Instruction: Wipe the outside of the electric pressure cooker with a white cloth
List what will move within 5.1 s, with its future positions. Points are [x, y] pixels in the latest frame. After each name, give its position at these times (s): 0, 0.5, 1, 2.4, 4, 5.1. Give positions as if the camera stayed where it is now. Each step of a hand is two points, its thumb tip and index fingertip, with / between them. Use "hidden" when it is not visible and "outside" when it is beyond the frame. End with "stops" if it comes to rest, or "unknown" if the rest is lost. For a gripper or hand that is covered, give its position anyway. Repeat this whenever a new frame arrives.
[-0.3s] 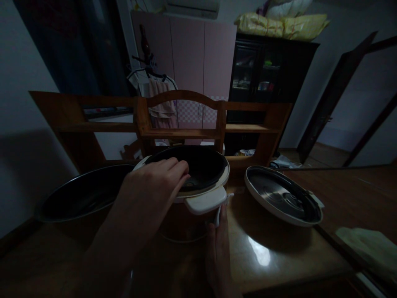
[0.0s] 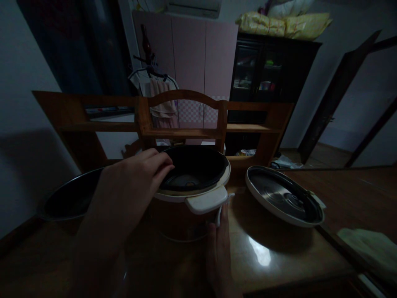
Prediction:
white cloth: [219, 215] [219, 216] hidden [230, 186] [231, 192] [224, 207]
left hand: [171, 167]/[169, 168] [161, 166]/[158, 169] [169, 165]/[167, 168] [191, 167]/[199, 159] [203, 169]/[198, 174] [149, 142]/[143, 141]

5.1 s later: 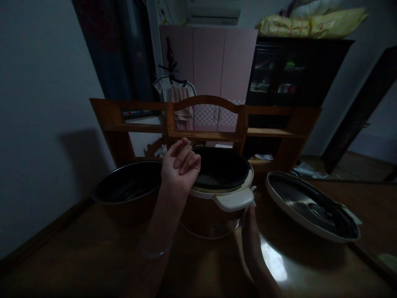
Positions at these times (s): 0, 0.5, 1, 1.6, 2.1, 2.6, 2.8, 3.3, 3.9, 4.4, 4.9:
white cloth: [245, 210] [242, 217] [236, 212] [221, 201] [227, 202] [268, 217] [255, 224] [253, 196] [251, 190] [253, 191] [231, 221]
left hand: [183, 143]/[183, 142] [182, 143]/[194, 140] [182, 147]/[196, 143] [165, 148]/[183, 145] [178, 152]/[191, 148] [184, 130]/[200, 149] [189, 145]/[194, 157] [202, 170]/[206, 178] [200, 167]/[203, 172] [206, 165]/[203, 172] [205, 166]/[203, 169]

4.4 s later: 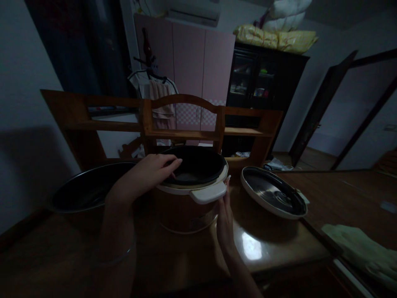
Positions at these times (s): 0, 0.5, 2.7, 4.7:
white cloth: [227, 184] [207, 214] [223, 209] [216, 213]
right hand: [222, 196]/[231, 182] [209, 213]/[221, 198] [226, 200]/[219, 194] [225, 209]/[219, 198]

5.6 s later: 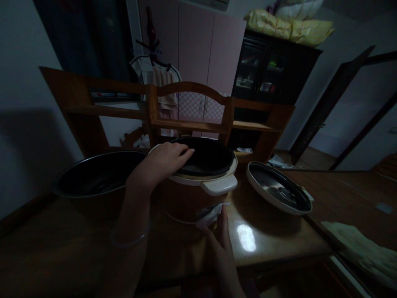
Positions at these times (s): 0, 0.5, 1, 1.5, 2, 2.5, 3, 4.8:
white cloth: [211, 216] [215, 212] [220, 208] [224, 204] [224, 203] [224, 203] [225, 203] hidden

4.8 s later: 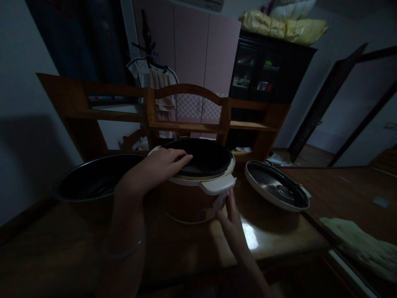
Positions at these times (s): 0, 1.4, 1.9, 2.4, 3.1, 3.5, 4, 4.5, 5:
white cloth: hidden [220, 209] [220, 212] [230, 216] [238, 220] [237, 225] [244, 196] [236, 185] [235, 190]

